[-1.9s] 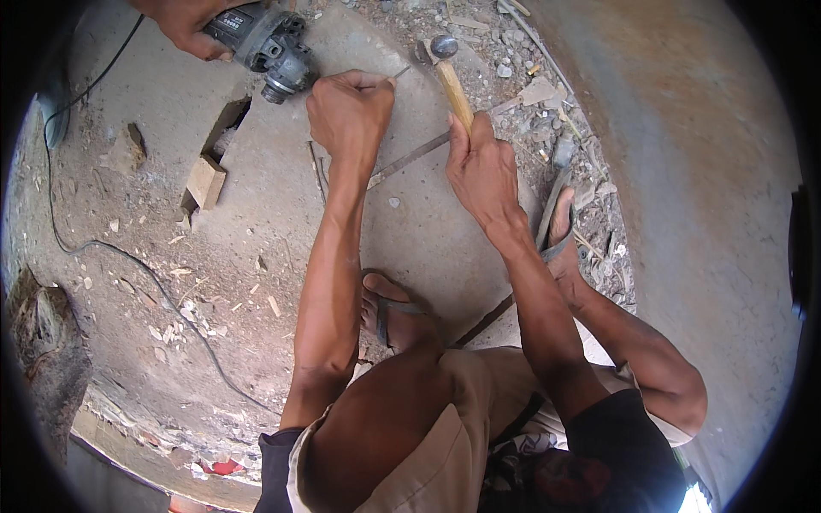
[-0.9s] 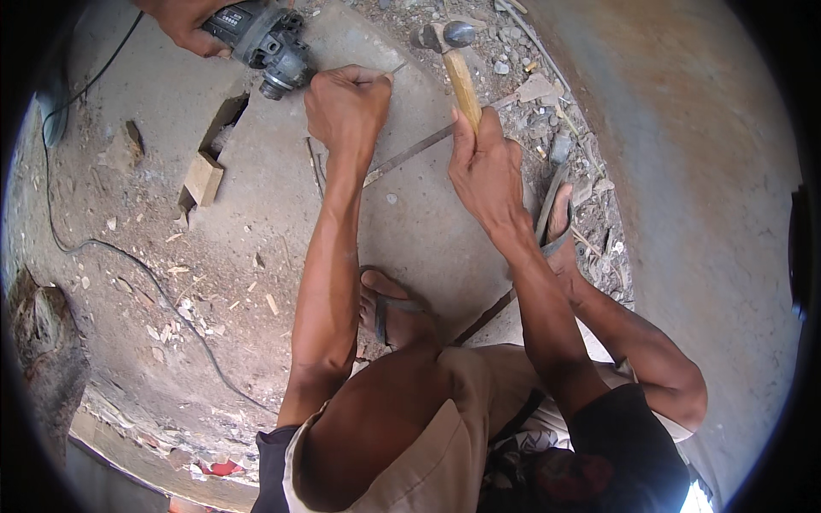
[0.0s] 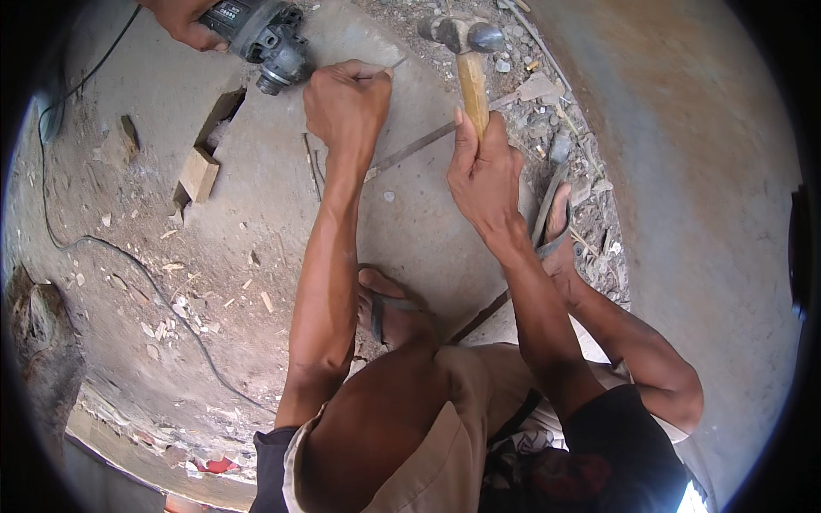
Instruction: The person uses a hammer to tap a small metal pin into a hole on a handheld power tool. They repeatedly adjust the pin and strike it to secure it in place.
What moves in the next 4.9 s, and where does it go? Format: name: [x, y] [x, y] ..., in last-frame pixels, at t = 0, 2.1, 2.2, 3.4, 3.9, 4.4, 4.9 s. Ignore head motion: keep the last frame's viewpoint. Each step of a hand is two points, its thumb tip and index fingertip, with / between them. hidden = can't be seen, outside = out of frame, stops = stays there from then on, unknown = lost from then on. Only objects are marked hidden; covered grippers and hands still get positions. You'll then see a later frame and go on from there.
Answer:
wooden-handled ball-peen hammer: [476, 99] [461, 93] [461, 93] [465, 90] [461, 92] [477, 92] [493, 92]

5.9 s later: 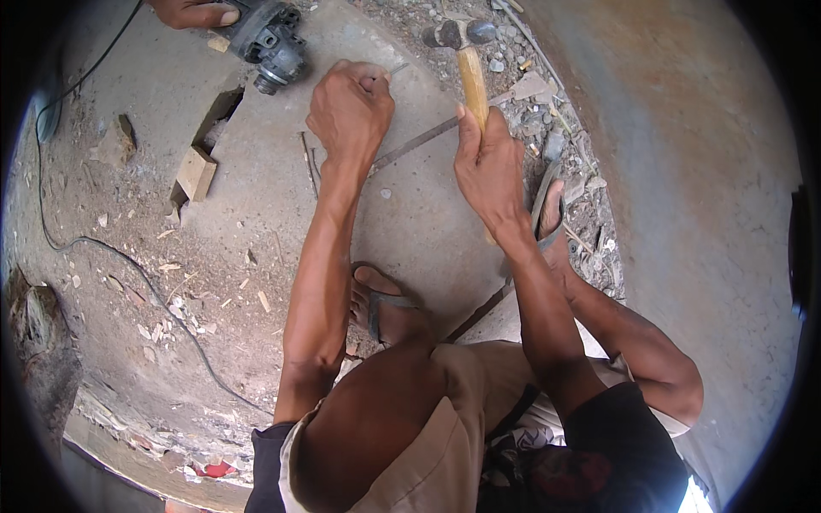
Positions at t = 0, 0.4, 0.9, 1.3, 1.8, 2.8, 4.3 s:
wooden-handled ball-peen hammer: [476, 94] [456, 100] [455, 101] [482, 99] [491, 97] [487, 94] [458, 97]
right hand: [463, 113]/[473, 134] [450, 124]/[461, 140] [446, 125]/[459, 141] [458, 119]/[471, 133] [465, 115]/[475, 135] [462, 113]/[473, 131] [447, 117]/[461, 136]

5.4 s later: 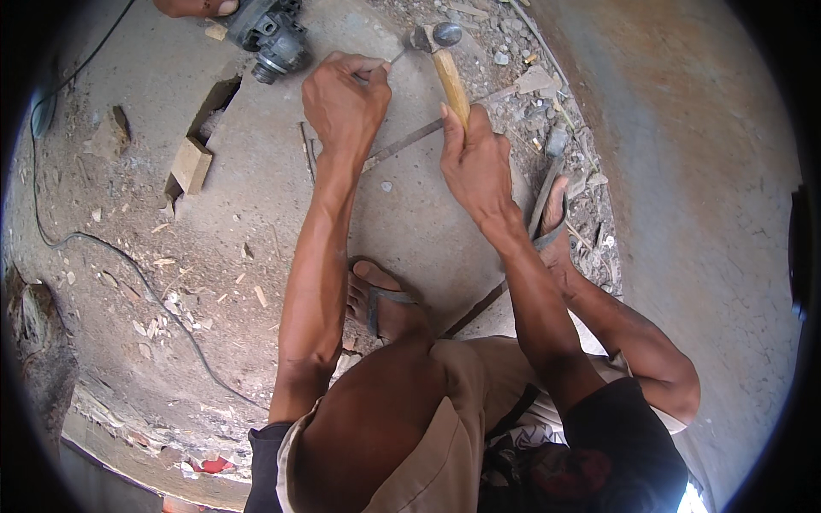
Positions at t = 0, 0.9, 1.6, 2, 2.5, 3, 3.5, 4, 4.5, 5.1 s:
wooden-handled ball-peen hammer: [455, 91] [475, 95] [468, 82] [480, 96] [461, 97] [461, 101] [454, 98] [460, 97] [466, 95] [476, 88]
right hand: [446, 116]/[460, 132] [459, 111]/[473, 124] [454, 104]/[467, 122] [470, 117]/[482, 137] [454, 121]/[468, 136] [455, 120]/[466, 134] [450, 121]/[462, 135] [454, 122]/[466, 138] [458, 121]/[474, 138] [464, 109]/[477, 128]

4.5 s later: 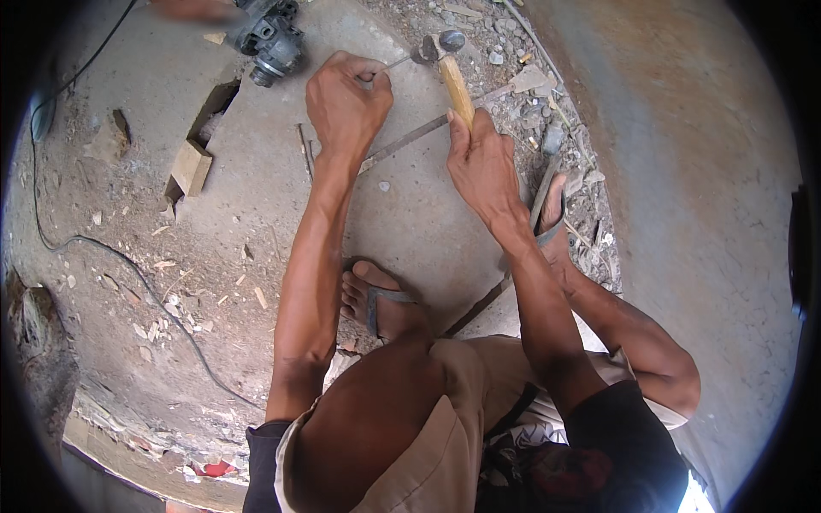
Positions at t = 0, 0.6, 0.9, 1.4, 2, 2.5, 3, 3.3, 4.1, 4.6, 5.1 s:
wooden-handled ball-peen hammer: [459, 95] [469, 87] [465, 81] [471, 89] [467, 95] [454, 93] [456, 89] [466, 114] [446, 145] [446, 145] [455, 133]
thin metal pin (nail): [393, 64] [389, 67] [391, 64] [389, 64] hidden hidden hidden hidden [373, 115] [364, 103] [241, 92]
left hand: [379, 76]/[379, 75] [376, 76]/[376, 75] [378, 75]/[378, 74] [377, 77]/[378, 77] [377, 78]/[377, 77] [377, 77]/[377, 76] [375, 77]/[376, 75] [374, 84]/[373, 81] [364, 121]/[370, 123] [359, 126]/[344, 104] [237, 88]/[239, 81]
right hand: [452, 120]/[468, 136] [457, 108]/[471, 127] [457, 109]/[471, 127] [459, 108]/[474, 125] [456, 112]/[467, 127] [452, 109]/[467, 126] [450, 110]/[465, 128] [457, 112]/[454, 145] [385, 109]/[385, 94] [390, 103]/[379, 89] [451, 116]/[462, 106]

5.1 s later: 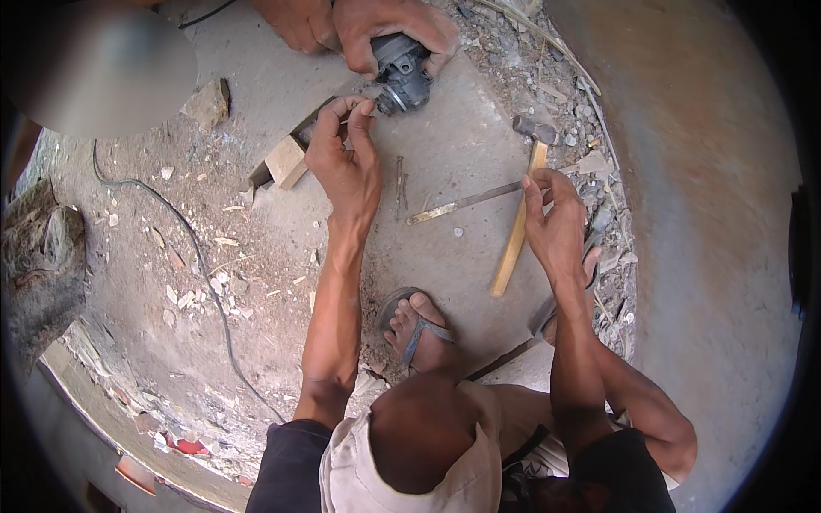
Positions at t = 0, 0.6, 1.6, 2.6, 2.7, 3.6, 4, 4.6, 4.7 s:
wooden-handled ball-peen hammer: [527, 199] [529, 196] [530, 198] [551, 170] [549, 166] [465, 119] [471, 106] [482, 109] [504, 115]
thin metal pin (nail): [363, 110] [372, 99] [380, 88] [387, 90] [386, 90] hidden hidden hidden hidden
left hand: [362, 105]/[363, 100] [352, 102]/[358, 97] [371, 91]/[375, 81] [377, 101]/[382, 94] [378, 100]/[383, 93] [385, 95]/[395, 85] stops
right hand: [529, 184]/[539, 177] [524, 188]/[544, 176] [522, 190]/[540, 180] [534, 183]/[546, 153] [530, 181]/[544, 151] [455, 143]/[479, 154] [455, 128]/[487, 147] [468, 130]/[495, 148] [469, 133]/[495, 149]

